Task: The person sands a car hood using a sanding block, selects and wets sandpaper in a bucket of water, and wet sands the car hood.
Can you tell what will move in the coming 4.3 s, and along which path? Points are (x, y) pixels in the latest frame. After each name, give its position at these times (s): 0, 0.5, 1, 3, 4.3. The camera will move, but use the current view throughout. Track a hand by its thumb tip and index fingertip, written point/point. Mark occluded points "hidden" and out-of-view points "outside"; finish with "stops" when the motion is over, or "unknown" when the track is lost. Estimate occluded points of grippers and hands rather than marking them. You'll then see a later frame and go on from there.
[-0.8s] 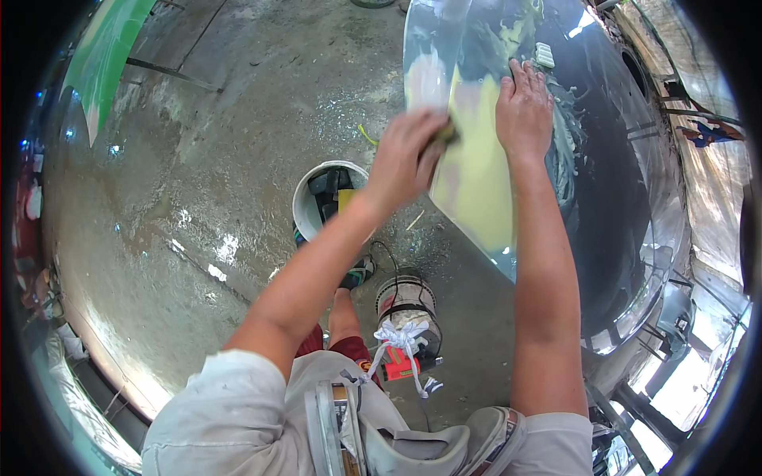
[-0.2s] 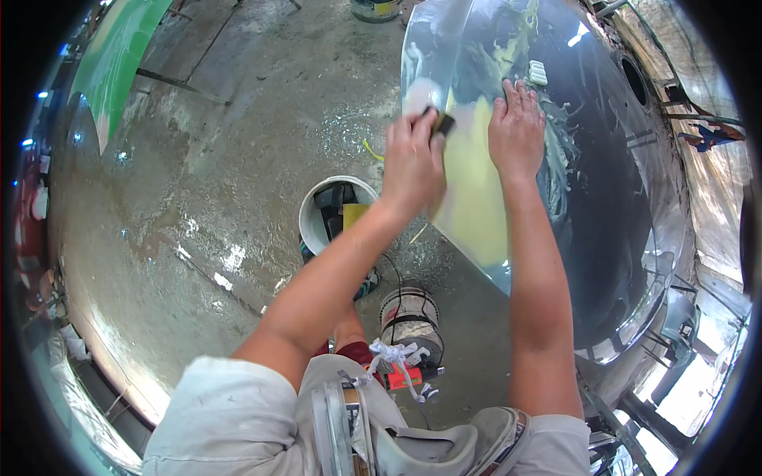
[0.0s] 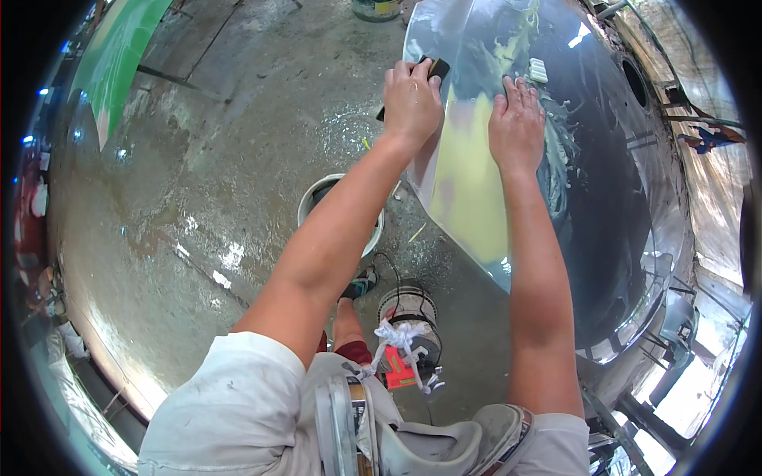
black sanding block: (413, 90) (400, 83) (423, 94) (413, 80) (406, 209)
left hand: (439, 88)/(431, 69) (429, 82)/(425, 68) (440, 89)/(433, 73) (438, 90)/(436, 73) (407, 220)/(416, 196)
right hand: (505, 100)/(513, 81) (503, 98)/(511, 80) (506, 101)/(513, 82) (503, 104)/(512, 85) (462, 136)/(474, 103)

